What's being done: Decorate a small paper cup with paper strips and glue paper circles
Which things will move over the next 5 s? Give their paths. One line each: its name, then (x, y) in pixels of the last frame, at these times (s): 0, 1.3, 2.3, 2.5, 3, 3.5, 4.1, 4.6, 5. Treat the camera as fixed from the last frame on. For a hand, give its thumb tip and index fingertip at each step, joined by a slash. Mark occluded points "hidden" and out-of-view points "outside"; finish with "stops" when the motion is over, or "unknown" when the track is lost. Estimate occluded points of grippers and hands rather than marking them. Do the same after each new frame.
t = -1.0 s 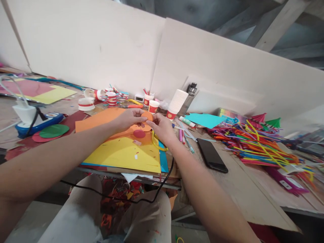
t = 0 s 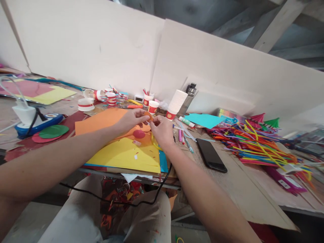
orange and red paper disc: (148, 117) (141, 114) (147, 120) (147, 120) (147, 121) stops
left hand: (151, 118)/(149, 118) (147, 120)/(146, 111) (151, 130)/(156, 111) (151, 130)/(156, 111) (151, 130)/(156, 112) (151, 131)/(157, 112) (151, 132)/(157, 112) stops
right hand: (150, 121)/(151, 124) (146, 122)/(141, 111) (149, 120)/(149, 118) (149, 120)/(150, 118) (149, 119)/(150, 120) (149, 120)/(150, 120) (149, 120)/(150, 120) (148, 120)/(150, 123) (148, 121)/(150, 125)

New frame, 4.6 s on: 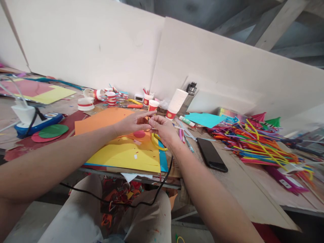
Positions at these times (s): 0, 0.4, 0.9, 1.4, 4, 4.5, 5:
orange and red paper disc: (148, 121) (148, 122) (148, 121) (149, 121) (139, 108) (140, 110) (138, 107)
left hand: (152, 127)/(159, 113) (151, 129)/(158, 114) (151, 127)/(158, 113) (152, 126)/(158, 113) (143, 113)/(143, 106) (145, 115)/(145, 107) (144, 112)/(144, 106)
right hand: (148, 119)/(150, 122) (148, 121)/(150, 124) (149, 120)/(151, 124) (147, 118)/(150, 124) (157, 118)/(158, 110) (158, 118)/(159, 107) (156, 119)/(157, 110)

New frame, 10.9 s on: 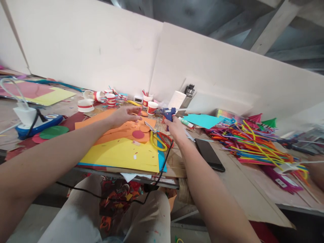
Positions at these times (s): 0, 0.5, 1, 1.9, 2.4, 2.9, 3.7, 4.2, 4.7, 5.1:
blue hot glue gun: (169, 113) (166, 123) (165, 124) (172, 125) stops
orange and red paper disc: (139, 113) (144, 119) (141, 116) (144, 127) (144, 126) (148, 122) (135, 113) (135, 115) stops
red and orange paper disc: (138, 134) (138, 134) (138, 134) (138, 134) (138, 134) (138, 134) (138, 135) (148, 125) (145, 127) (147, 126)
orange paper circle: (144, 128) (144, 128) (144, 128) hidden hidden hidden hidden (146, 127) (140, 137) (140, 137)
left hand: (142, 118)/(144, 111) (144, 121)/(148, 120) (142, 116)/(146, 116) (143, 129)/(148, 129) (143, 125)/(149, 130) (147, 122)/(144, 126) (137, 110)/(139, 112) (139, 114)/(138, 115) (140, 116)/(139, 116) (140, 118)/(140, 117)
right hand: (165, 120)/(164, 120) (164, 122)/(167, 119) (167, 128)/(169, 123) (145, 124)/(146, 121) (145, 120)/(147, 122) (157, 112)/(152, 122) (138, 137)/(140, 135) (152, 123)/(152, 131) (147, 128)/(146, 127) (151, 122)/(149, 127)

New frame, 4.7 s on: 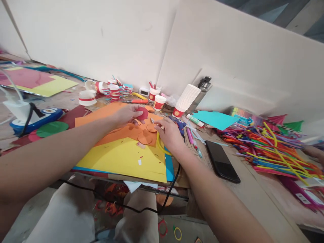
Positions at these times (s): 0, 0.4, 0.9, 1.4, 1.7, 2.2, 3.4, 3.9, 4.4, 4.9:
orange and red paper disc: (142, 114) (141, 115) (140, 121) (140, 125) (140, 127) stops
red and orange paper disc: (151, 128) (154, 125) (158, 124) (158, 124) (156, 123) (155, 121) (156, 122) stops
left hand: (146, 113)/(145, 113) (146, 116)/(145, 115) (146, 119)/(144, 122) (142, 122)/(145, 117) (150, 118)/(151, 114) (159, 124)/(156, 112) (155, 128)/(163, 114) (157, 129)/(164, 113) (157, 119)/(161, 113) unknown
right hand: (154, 127)/(152, 126) (158, 121)/(156, 126) (162, 120)/(161, 119) (161, 120)/(165, 117) (160, 121)/(164, 119) (157, 118)/(159, 122) (158, 119)/(158, 122) (158, 120)/(159, 123) (156, 120)/(157, 124) (165, 118)/(162, 121)

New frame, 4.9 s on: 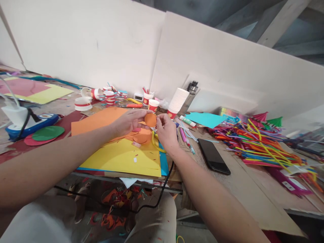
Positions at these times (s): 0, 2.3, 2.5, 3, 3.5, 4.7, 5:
blue hot glue gun: (177, 126) hidden (156, 112) (157, 112) (157, 113) (158, 111) (158, 110)
red and orange paper disc: (150, 120) (137, 108) (136, 106) (138, 103) (138, 106) (139, 109) (140, 109)

